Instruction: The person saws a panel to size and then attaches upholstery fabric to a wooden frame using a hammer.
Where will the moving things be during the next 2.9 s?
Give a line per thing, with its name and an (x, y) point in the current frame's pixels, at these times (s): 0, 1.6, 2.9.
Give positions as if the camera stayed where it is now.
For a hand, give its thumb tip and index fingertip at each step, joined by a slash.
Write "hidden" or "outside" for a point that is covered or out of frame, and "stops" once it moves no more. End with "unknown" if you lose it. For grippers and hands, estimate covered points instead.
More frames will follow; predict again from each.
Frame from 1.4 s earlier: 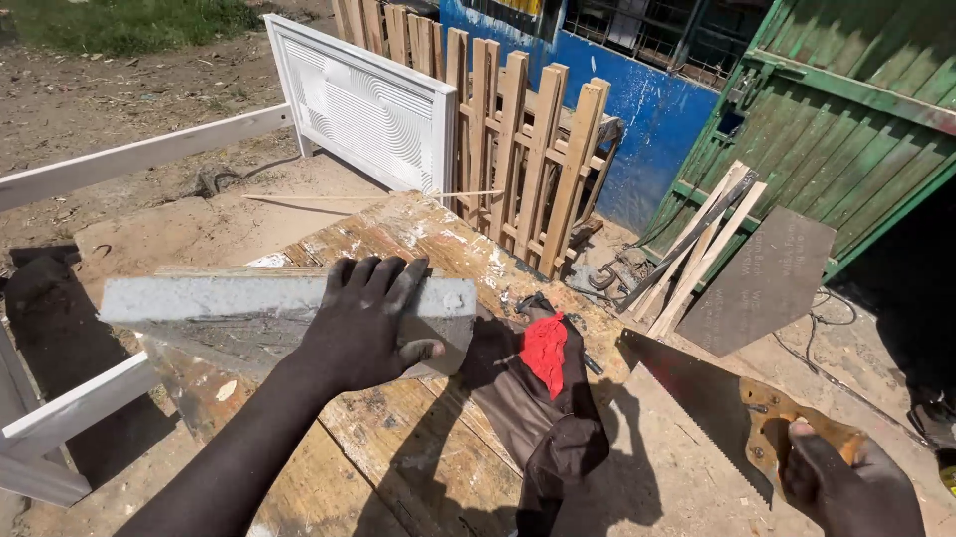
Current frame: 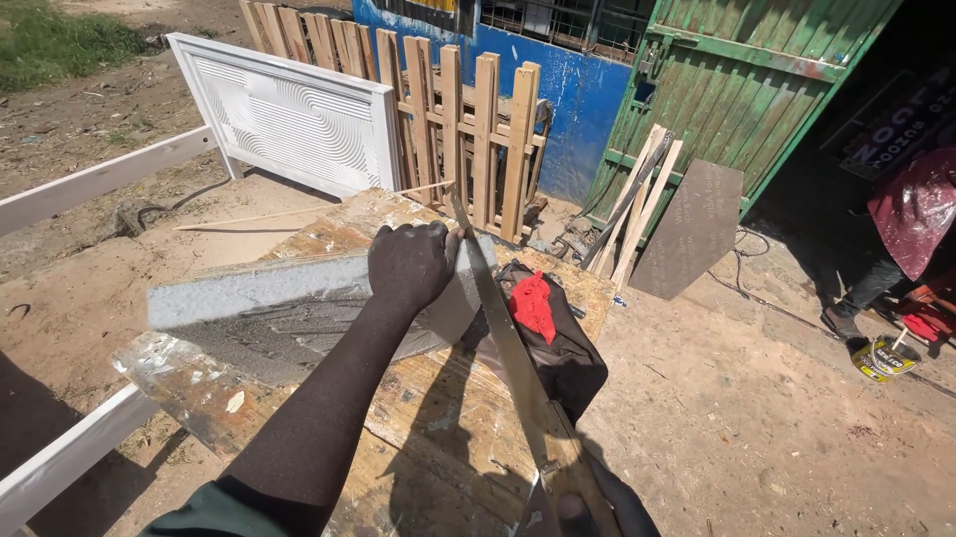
hand saw with wooden handle: hidden (528, 348) (535, 326)
grey foam-padded wooden panel: (314, 313) (405, 281) (449, 262)
left hand: (457, 233)/(436, 246) (496, 239)/(481, 240) (501, 249)/(490, 251)

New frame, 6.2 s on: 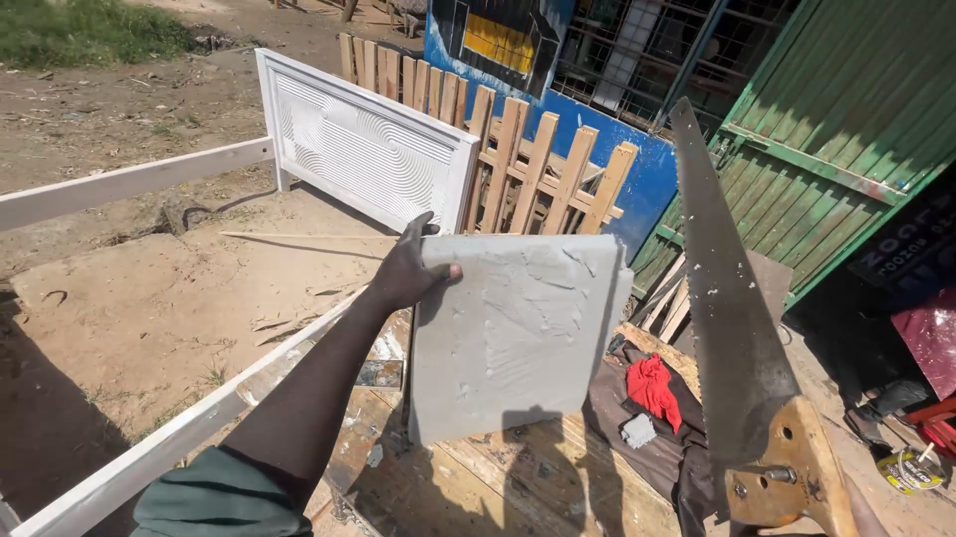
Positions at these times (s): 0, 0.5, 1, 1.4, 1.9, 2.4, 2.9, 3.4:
hand saw with wooden handle: hidden hidden (503, 427) (466, 376) (658, 277) (728, 468) (654, 488) hidden
grey foam-padded wooden panel: (515, 331) (505, 352) (505, 363) (515, 361) (527, 339) (397, 382) (395, 388) (413, 383)
left hand: (460, 264)/(436, 216) (452, 268)/(449, 291) (451, 283)/(446, 294) (439, 313)/(430, 309) (495, 319)/(449, 291) (532, 347)/(507, 319) (545, 317)/(531, 309) (558, 310)/(536, 322)

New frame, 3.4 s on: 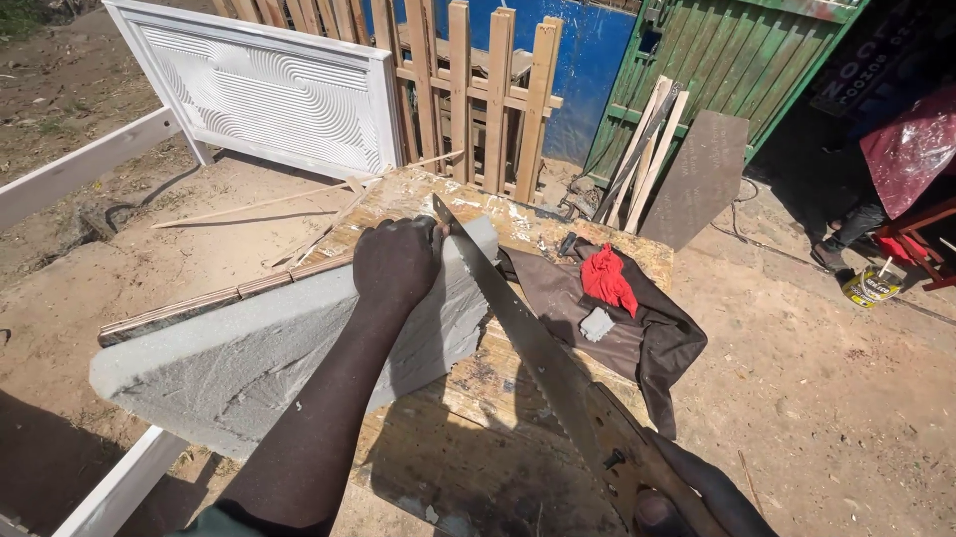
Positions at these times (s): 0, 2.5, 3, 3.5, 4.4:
grey foam-padded wooden panel: (299, 346) (496, 428) hidden hidden (508, 470)
dark brown upholstery fabric: (620, 328) (620, 328) (622, 320) (791, 167) outside
left hand: (444, 228)/(428, 246) (426, 423)/(402, 495) unknown

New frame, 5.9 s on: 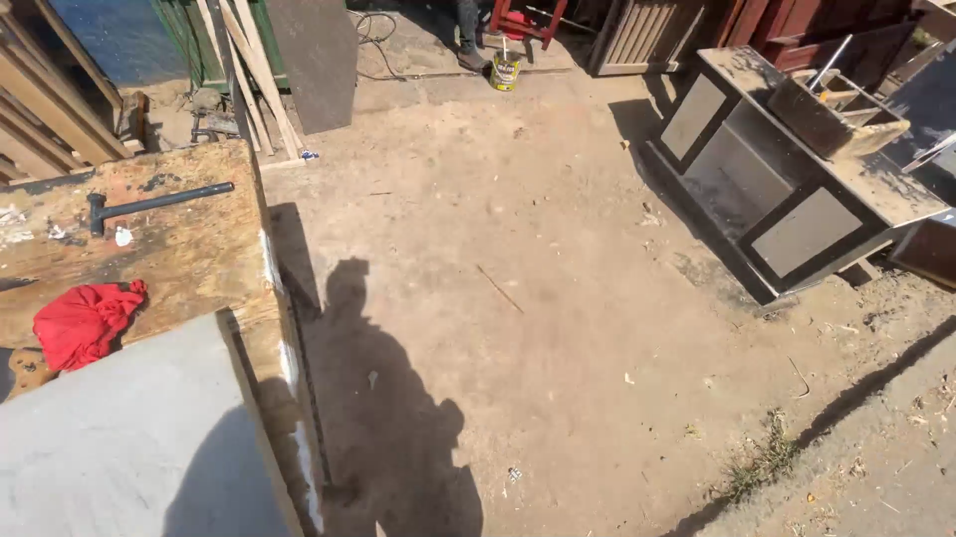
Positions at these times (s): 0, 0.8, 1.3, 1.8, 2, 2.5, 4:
grey foam-padded wooden panel: (134, 447) (134, 447) hidden hidden hidden hidden (103, 399)
dark brown upholstery fabric: hidden (395, 274) outside outside outside (124, 411) (113, 397)
left hand: (452, 468)/(441, 466) (216, 84)/(211, 92) outside outside outside outside outside

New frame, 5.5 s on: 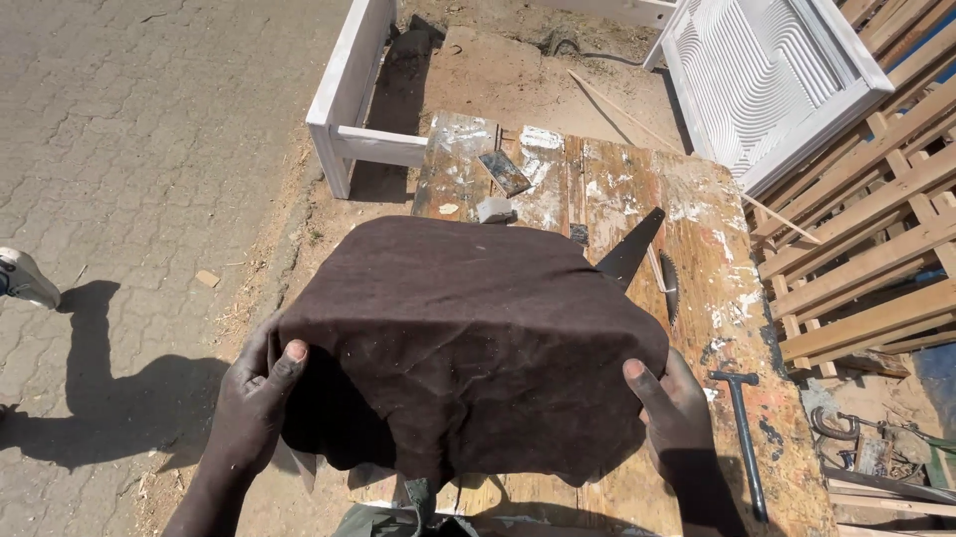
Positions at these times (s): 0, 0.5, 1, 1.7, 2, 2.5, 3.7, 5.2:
grey foam-padded wooden panel: (466, 351) (437, 274) (479, 349) (486, 392) (486, 392) (473, 367) (560, 352) (508, 228)
dark brown upholstery fabric: (466, 351) (440, 265) (480, 352) (545, 200) (493, 299) (471, 359) (523, 321) (490, 138)
left hand: (297, 344)/(298, 307) (244, 225)/(272, 219) (361, 468)/(339, 455) (317, 142)/(310, 140) (324, 366)/(318, 366) (363, 429)/(360, 440) (350, 330)/(362, 300) (300, 134)/(281, 93)
right hand: (635, 366)/(638, 333) (598, 330)/(603, 293) (596, 451)/(609, 478) (770, 149)/(761, 141) (672, 347)/(669, 346) (594, 400)/(595, 405) (760, 282)/(705, 279) (785, 118)/(771, 120)

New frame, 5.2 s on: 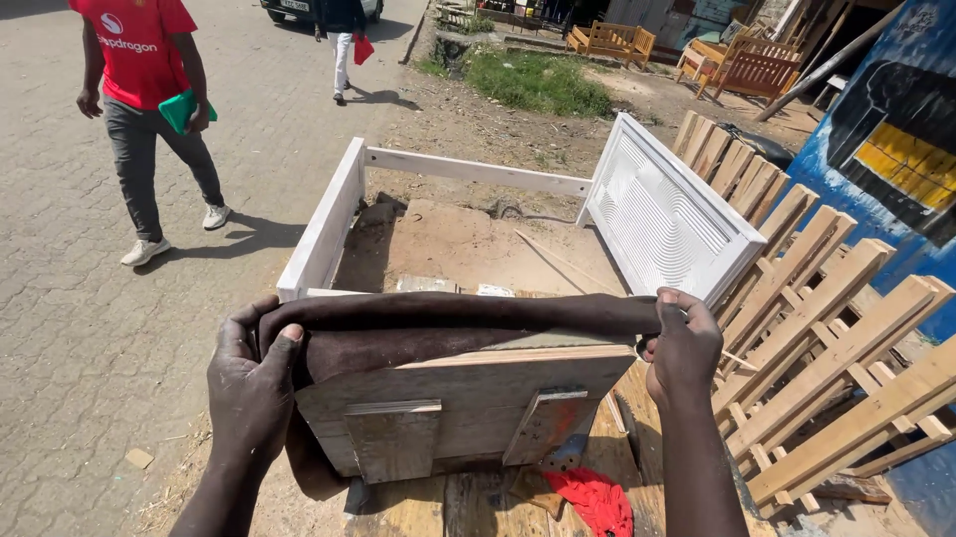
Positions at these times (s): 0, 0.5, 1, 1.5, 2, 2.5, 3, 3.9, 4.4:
grey foam-padded wooden panel: (466, 403) (453, 417) (454, 433) (459, 429) (474, 414) (498, 419) (546, 421) (551, 429) (537, 429)
dark brown upholstery fabric: (448, 321) (448, 343) (461, 363) (459, 365) (470, 352) (419, 347) (461, 344) (469, 351) (454, 358)
small red bag: (593, 500) (593, 500) (593, 500) (593, 500) (593, 500) (593, 500) (590, 499) outside outside
left hand: (292, 331)/(278, 298) (267, 340)/(253, 320) (260, 336)/(241, 332) (286, 350)/(256, 348) (351, 322)/(298, 259) (598, 351)/(592, 300) (585, 363)/(586, 305) (582, 377)/(589, 316) (581, 377)/(586, 312)
right hand: (667, 294)/(659, 294) (658, 329)/(663, 325) (664, 339)/(674, 353) (658, 354)/(662, 355) (643, 341)/(655, 360) (658, 344)/(649, 341) (632, 500)/(628, 500) outside outside

